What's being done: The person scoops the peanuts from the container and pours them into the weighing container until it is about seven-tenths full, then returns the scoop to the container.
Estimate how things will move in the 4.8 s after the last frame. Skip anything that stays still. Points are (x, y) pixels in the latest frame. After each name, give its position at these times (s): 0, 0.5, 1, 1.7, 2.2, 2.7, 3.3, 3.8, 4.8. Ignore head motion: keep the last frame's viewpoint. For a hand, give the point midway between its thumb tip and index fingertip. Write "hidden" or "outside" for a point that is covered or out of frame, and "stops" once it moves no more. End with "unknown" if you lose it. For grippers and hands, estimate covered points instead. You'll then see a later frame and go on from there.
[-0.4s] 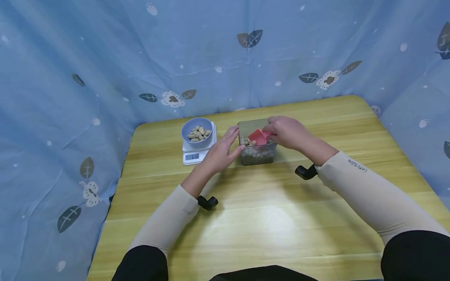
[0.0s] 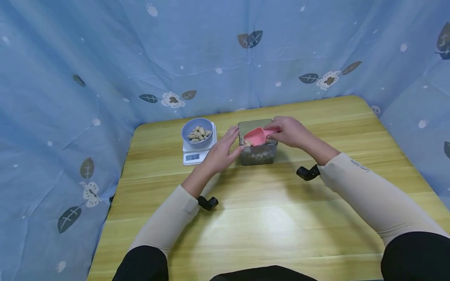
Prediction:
pink plastic scoop: (257, 137) (260, 133) (259, 132) (260, 126) (242, 118) (218, 118) (205, 127) (219, 119) (255, 132)
scoopful of peanuts: hidden (249, 140) (249, 137) (248, 130) (231, 122) (207, 122) hidden hidden hidden
left hand: (240, 137) (241, 137) (241, 137) (233, 133) (189, 133) unknown
right hand: (262, 135) (266, 132) (266, 130) (268, 126) (251, 118) (226, 118) (209, 126) (228, 118) (263, 131)

